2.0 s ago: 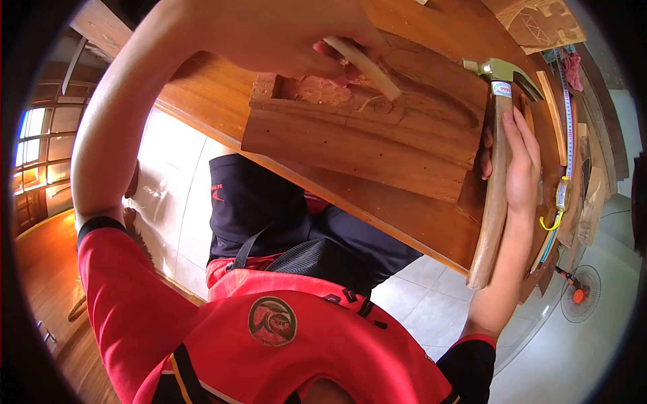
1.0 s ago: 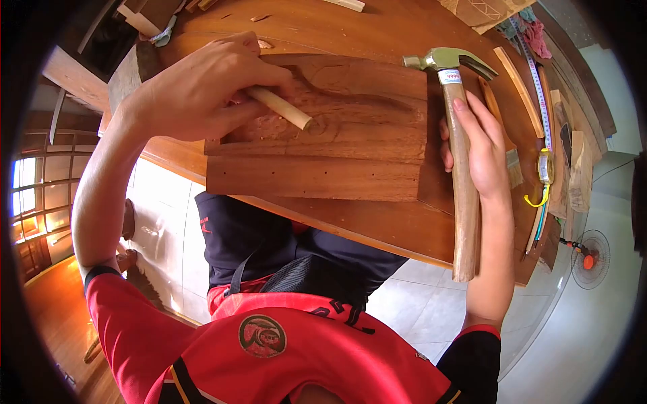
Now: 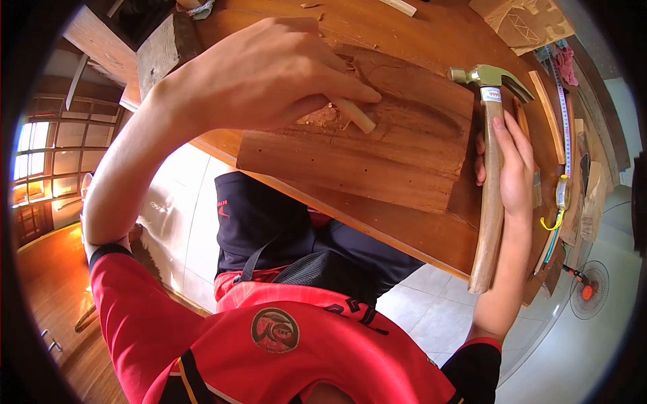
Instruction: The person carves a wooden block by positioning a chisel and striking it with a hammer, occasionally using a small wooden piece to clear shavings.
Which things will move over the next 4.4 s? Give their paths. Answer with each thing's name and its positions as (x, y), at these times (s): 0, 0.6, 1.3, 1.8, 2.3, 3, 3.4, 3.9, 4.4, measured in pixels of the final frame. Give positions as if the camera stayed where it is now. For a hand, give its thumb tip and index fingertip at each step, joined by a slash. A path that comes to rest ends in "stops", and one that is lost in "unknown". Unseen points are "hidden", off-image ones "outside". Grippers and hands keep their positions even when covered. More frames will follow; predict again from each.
wooden-handled chisel: (344, 105) (347, 52) (443, 82) (423, 71) (421, 74) (393, 47) (405, 89) (409, 93) (411, 100)
claw hammer with wooden handle: (493, 167) (494, 169) (494, 156) (497, 142) (533, 147) (500, 145) (531, 176) (531, 216) (536, 216)
left hand: (318, 97)/(367, 93) (339, 74)/(359, 46) (452, 86)/(456, 84) (461, 56)/(446, 68) (449, 58)/(439, 70) (408, 48)/(413, 56) (435, 73)/(433, 90) (426, 90)/(435, 105) (429, 97)/(435, 113)
right hand: (498, 116)/(482, 111) (499, 116)/(481, 112) (458, 161)/(487, 101) (471, 120)/(493, 92) (539, 140)/(537, 107) (466, 172)/(508, 111) (527, 171)/(539, 135) (544, 202)/(540, 174) (552, 203)/(547, 172)

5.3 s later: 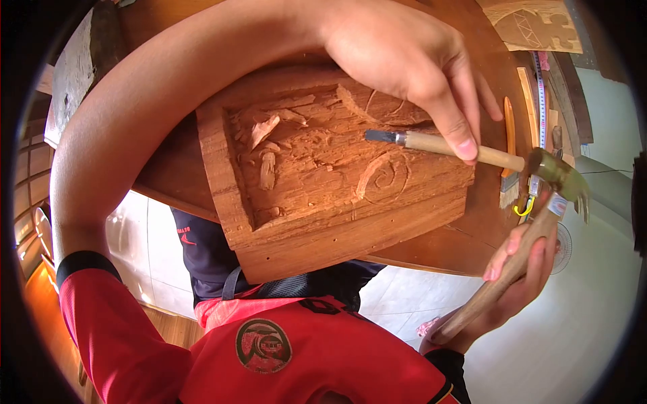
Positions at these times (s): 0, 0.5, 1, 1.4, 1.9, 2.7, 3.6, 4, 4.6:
wooden-handled chisel: (445, 147) (443, 142) (449, 145) (444, 141) (437, 141) (424, 141) (435, 139) (446, 143) (425, 140)
claw hammer with wooden handle: (530, 242) (531, 241) (536, 240) (527, 237) (529, 236) (518, 235) (513, 239) (524, 239) (521, 239)
left hand: (488, 186)/(472, 178) (480, 165)/(455, 161) (492, 185)/(467, 164) (484, 178)/(445, 160) (478, 169)/(445, 154) (450, 186)/(440, 160) (477, 170)/(463, 145) (500, 170)/(481, 154) (498, 180)/(463, 149)
right hand: (548, 239)/(545, 202) (552, 240)/(546, 200) (556, 240)/(548, 202) (544, 233)/(539, 201) (545, 228)/(540, 197) (534, 220)/(526, 189) (539, 223)/(529, 183) (547, 230)/(541, 183) (544, 229)/(536, 184)

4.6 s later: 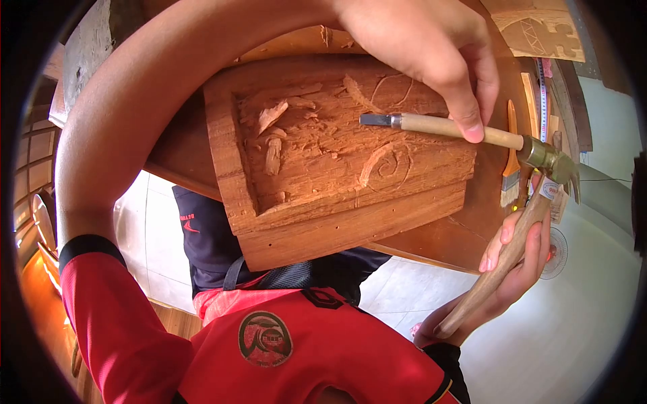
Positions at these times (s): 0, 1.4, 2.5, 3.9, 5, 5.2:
wooden-handled chisel: (443, 127) (428, 126) (412, 127) (421, 140) (441, 143) (438, 143)
claw hammer with wooden handle: (523, 232) (520, 225) (518, 230) (498, 239) (506, 247) (506, 247)
left hand: (508, 162)/(475, 139) (462, 148)/(433, 126) (440, 165)/(418, 137) (470, 179)/(448, 151) (508, 172)/(479, 151) (481, 161)/(464, 145)
right hand: (544, 222)/(537, 181) (540, 216)/(533, 177) (536, 224)/(527, 186) (522, 228)/(514, 185) (529, 240)/(524, 195) (526, 242)/(525, 198)

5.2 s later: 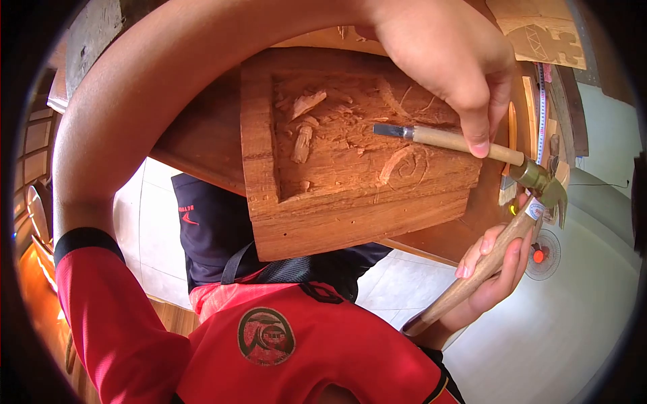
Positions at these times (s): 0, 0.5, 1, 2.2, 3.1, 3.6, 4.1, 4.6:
wooden-handled chisel: (449, 140) (440, 139) (427, 141) (415, 139) (378, 143) (559, 39) (310, 146) (325, 128)
claw hammer with wooden handle: (505, 244) (502, 246) (490, 246) (500, 245) (466, 256) (493, 247) (471, 244) (462, 254)
carved reddish wooden block: (357, 151) (357, 151) (357, 151) (357, 151) (357, 151) (357, 151) (362, 173) (357, 162)
left hand: (491, 159)/(472, 143) (480, 150)/(460, 139) (468, 158)/(443, 137) (441, 148)/(414, 120) (408, 172)/(394, 135) unknown
right hand: (525, 239)/(524, 197) (522, 240)/(519, 201) (513, 239)/(509, 199) (518, 239)/(509, 199) (487, 255)/(479, 210) (519, 236)/(514, 193) (498, 224)/(490, 195) (491, 233)/(481, 210)

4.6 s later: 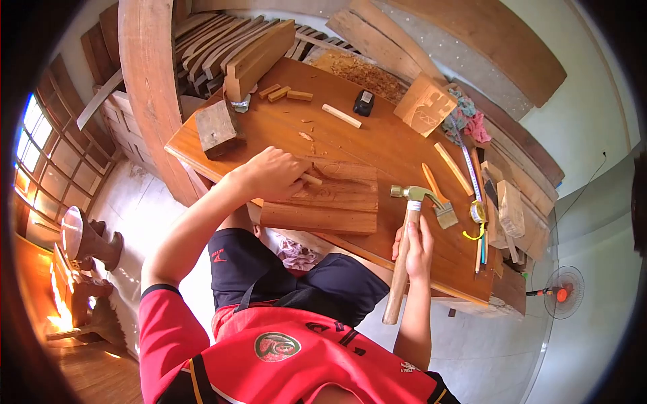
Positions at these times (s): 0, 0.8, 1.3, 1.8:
wooden-handled chisel: (307, 178) (298, 158) (323, 134) (346, 172)
left hand: (298, 182)/(295, 173) (294, 162)/(304, 152) (318, 145)/(326, 132) (350, 175)/(354, 171)
right hand: (413, 221)/(406, 216) (420, 220)/(412, 219) (417, 222)/(415, 213) (416, 222)/(419, 208)

